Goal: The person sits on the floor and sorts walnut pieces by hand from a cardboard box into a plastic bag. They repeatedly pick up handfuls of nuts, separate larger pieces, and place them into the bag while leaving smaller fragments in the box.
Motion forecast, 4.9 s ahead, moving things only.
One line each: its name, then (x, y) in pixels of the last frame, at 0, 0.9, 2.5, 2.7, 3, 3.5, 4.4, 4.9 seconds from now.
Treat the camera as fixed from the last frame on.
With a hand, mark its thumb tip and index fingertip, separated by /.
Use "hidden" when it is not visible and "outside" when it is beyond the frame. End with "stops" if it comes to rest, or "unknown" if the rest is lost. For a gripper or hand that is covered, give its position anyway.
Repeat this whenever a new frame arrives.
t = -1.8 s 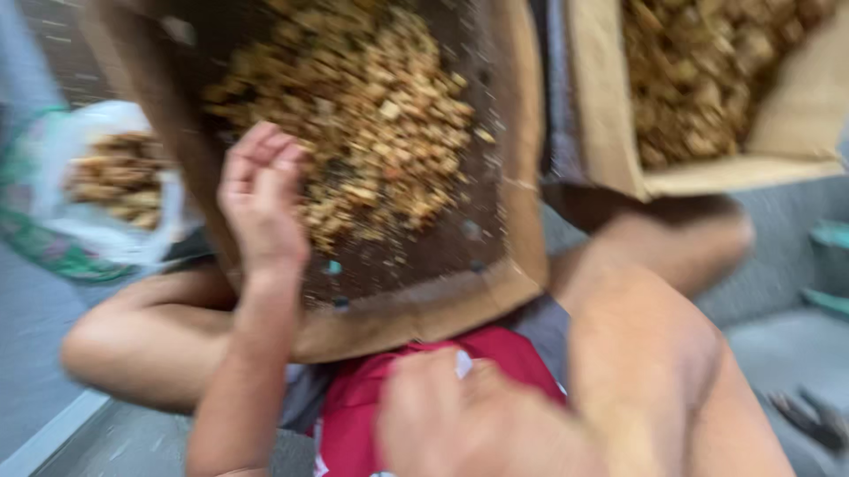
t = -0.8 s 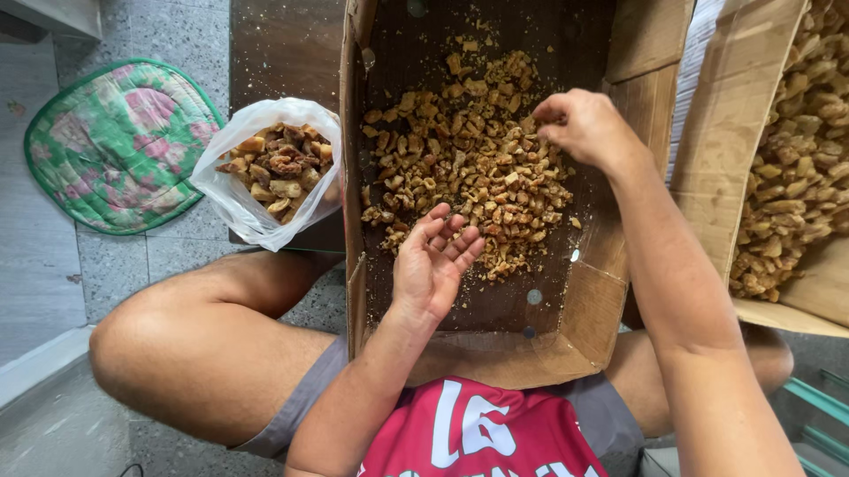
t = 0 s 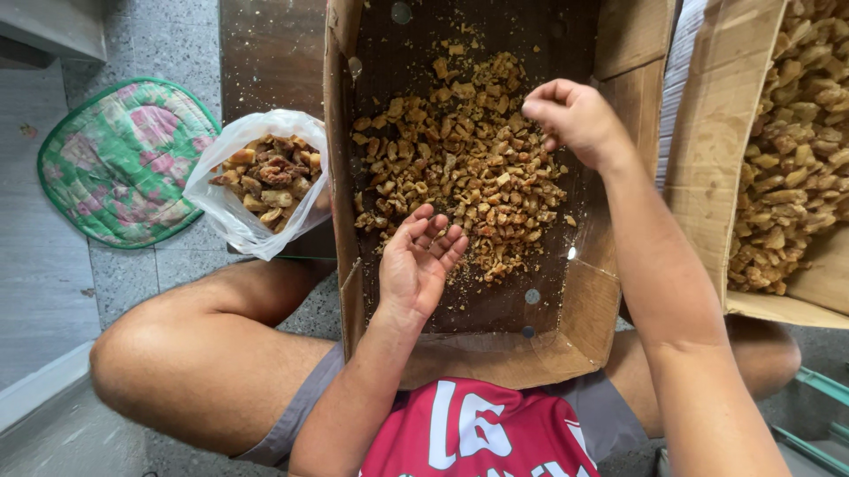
left hand: (421, 221)/(428, 209) (410, 223)/(416, 209) (407, 221)/(412, 205) (404, 222)/(407, 205) (393, 222)/(396, 206) (393, 219)/(397, 204) (411, 226)/(424, 217) (391, 226)/(390, 211)
right hand: (527, 111)/(529, 106) (437, 183)/(433, 164) (831, 173)/(828, 144) unknown

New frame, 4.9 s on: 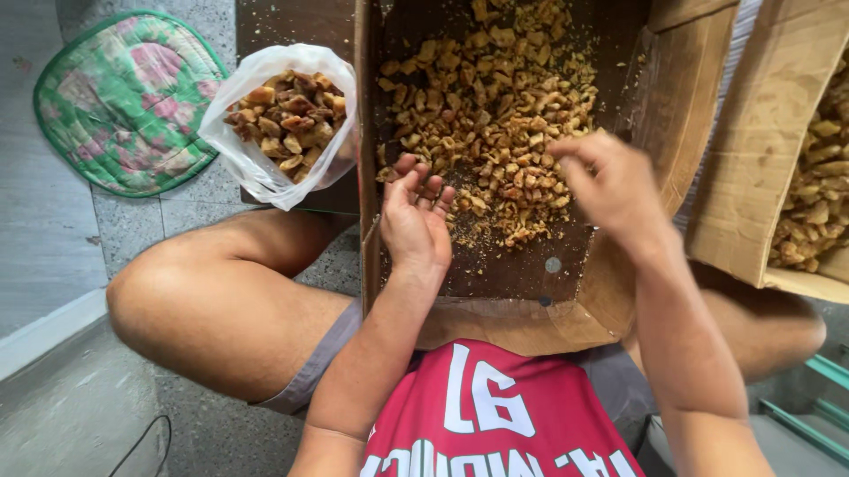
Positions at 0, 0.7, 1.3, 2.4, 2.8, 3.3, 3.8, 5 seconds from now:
small bunch of golden walnut pieces: hidden hidden hidden hidden hidden (504, 98) (561, 50) outside
left hand: (410, 174)/(409, 157) (406, 172)/(405, 155) (423, 177)/(426, 160) stops
right hand: (567, 155)/(550, 144) (510, 202)/(495, 171) (488, 220)/(490, 208) (506, 129)/(510, 112) (508, 81)/(509, 72) (494, 106)/(507, 98) (571, 28)/(558, 26) outside

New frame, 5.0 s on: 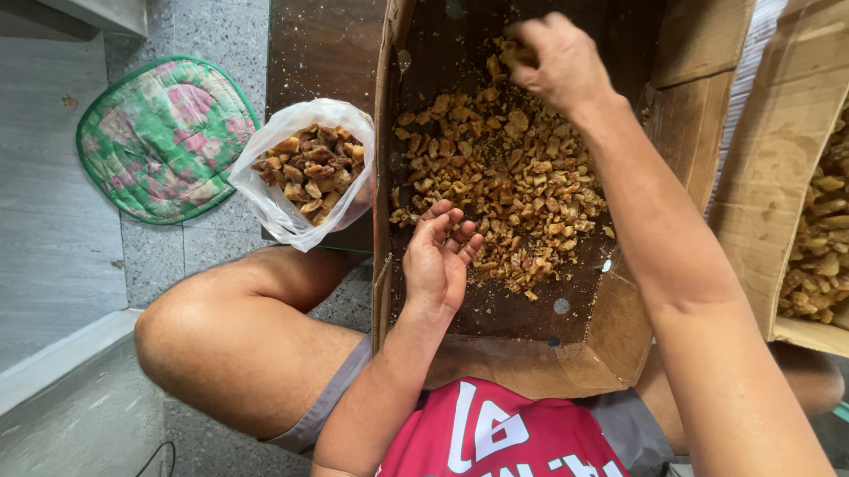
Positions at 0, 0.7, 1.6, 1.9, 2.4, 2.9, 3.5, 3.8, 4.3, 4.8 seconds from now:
small bunch of golden walnut pieces: (519, 56) (521, 106) hidden hidden hidden hidden hidden hidden hidden hidden
right hand: (523, 64)/(517, 47) (517, 119)/(513, 100) outside (778, 196)/(799, 167) (772, 208)/(817, 189) (755, 218)/(809, 208) (715, 207)/(772, 199) (682, 191)/(726, 173) (696, 195)/(736, 187) (758, 215)/(809, 210)

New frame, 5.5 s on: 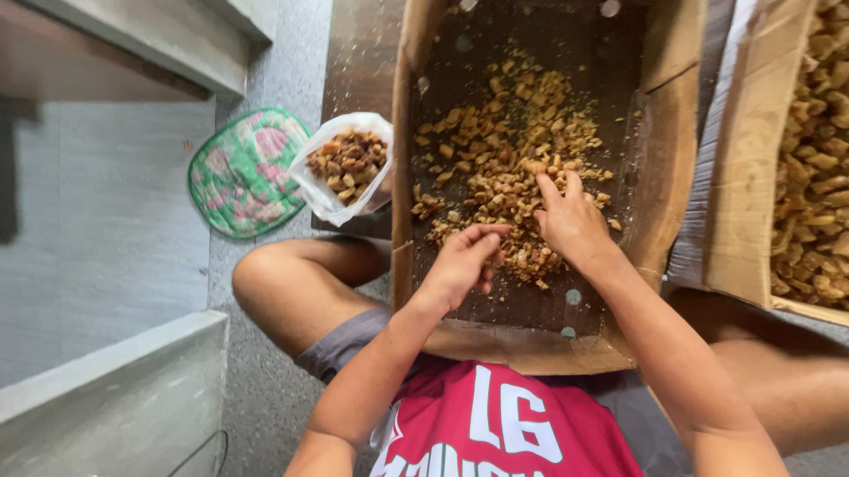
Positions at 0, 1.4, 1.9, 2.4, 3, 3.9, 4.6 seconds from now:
handful of walnut pieces: hidden (455, 259) (449, 255) (448, 253) (452, 264) (475, 272) (456, 272)
left hand: (491, 236)/(503, 225) (442, 234)/(453, 226) (431, 233)/(448, 226) (427, 233)/(453, 220) (427, 237)/(454, 218) (454, 244)/(480, 234) (439, 240)/(462, 233)
right hand: (538, 214)/(543, 171) (490, 160)/(495, 155) (509, 92)/(522, 81) (503, 178)/(501, 171) (511, 168)/(512, 164) (526, 253)/(514, 242) (540, 165)/(541, 159)

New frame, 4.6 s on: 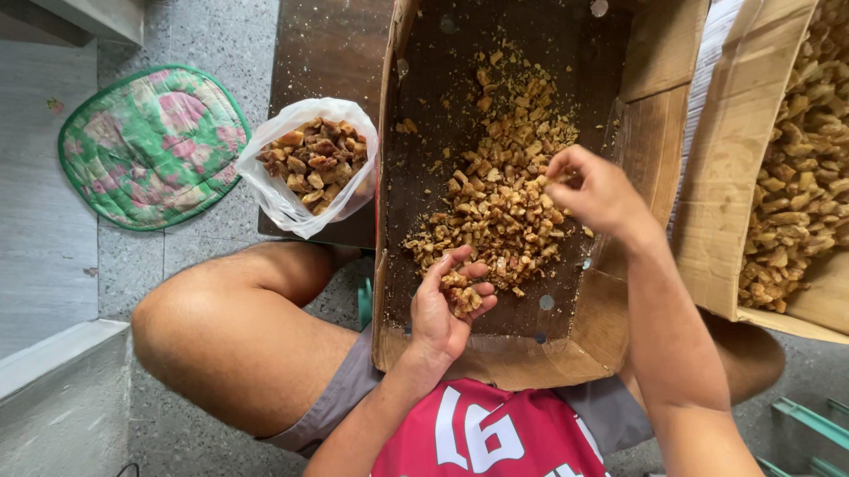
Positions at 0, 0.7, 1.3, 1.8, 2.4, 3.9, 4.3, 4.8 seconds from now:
handful of walnut pieces: (460, 293) (458, 290) (451, 286) (568, 239) (763, 160) hidden hidden hidden
left hand: (442, 260)/(464, 251) (441, 257)/(463, 248) (435, 253)/(455, 243) (480, 249)/(510, 245) (780, 104)/(769, 101) (434, 264)/(420, 246) (492, 222)/(504, 195) (464, 194)/(491, 170)
right hand: (550, 185)/(550, 178) (481, 109)/(496, 100) (480, 87)/(478, 71) (550, 324)/(535, 297) (538, 327)/(531, 317) (640, 259)/(669, 212) (611, 251)/(622, 230) (622, 248)/(621, 237)

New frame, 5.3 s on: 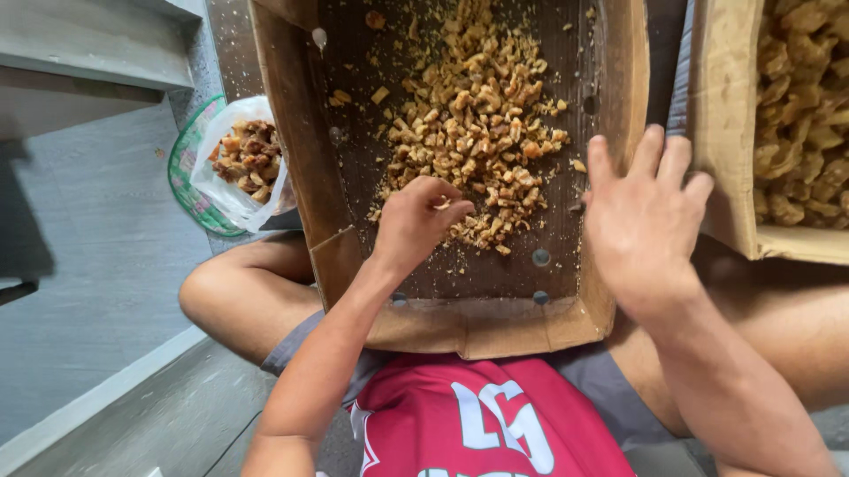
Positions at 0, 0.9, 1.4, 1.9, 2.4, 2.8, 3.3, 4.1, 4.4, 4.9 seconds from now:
handful of walnut pieces: (442, 203) (409, 221) (394, 220) (393, 221) (399, 221) (379, 212) (378, 234) (383, 232) (386, 234) (392, 235)
left hand: (464, 206)/(456, 200) (388, 201)/(397, 188) (371, 201)/(379, 186) (373, 196)/(396, 188) (383, 199)/(393, 180) (348, 198)/(371, 181) (356, 205)/(373, 186) (365, 205)/(384, 204) (369, 206)/(387, 204) (375, 209)/(393, 207)
right hand: (592, 190)/(600, 146) (488, 125)/(489, 114) (459, 105)/(456, 90) (372, 98)/(373, 87) (357, 92)/(337, 75) (375, 187)/(361, 170) (495, 177)/(468, 153) (521, 189)/(520, 166) (526, 155)/(537, 139) (514, 121)/(524, 109)

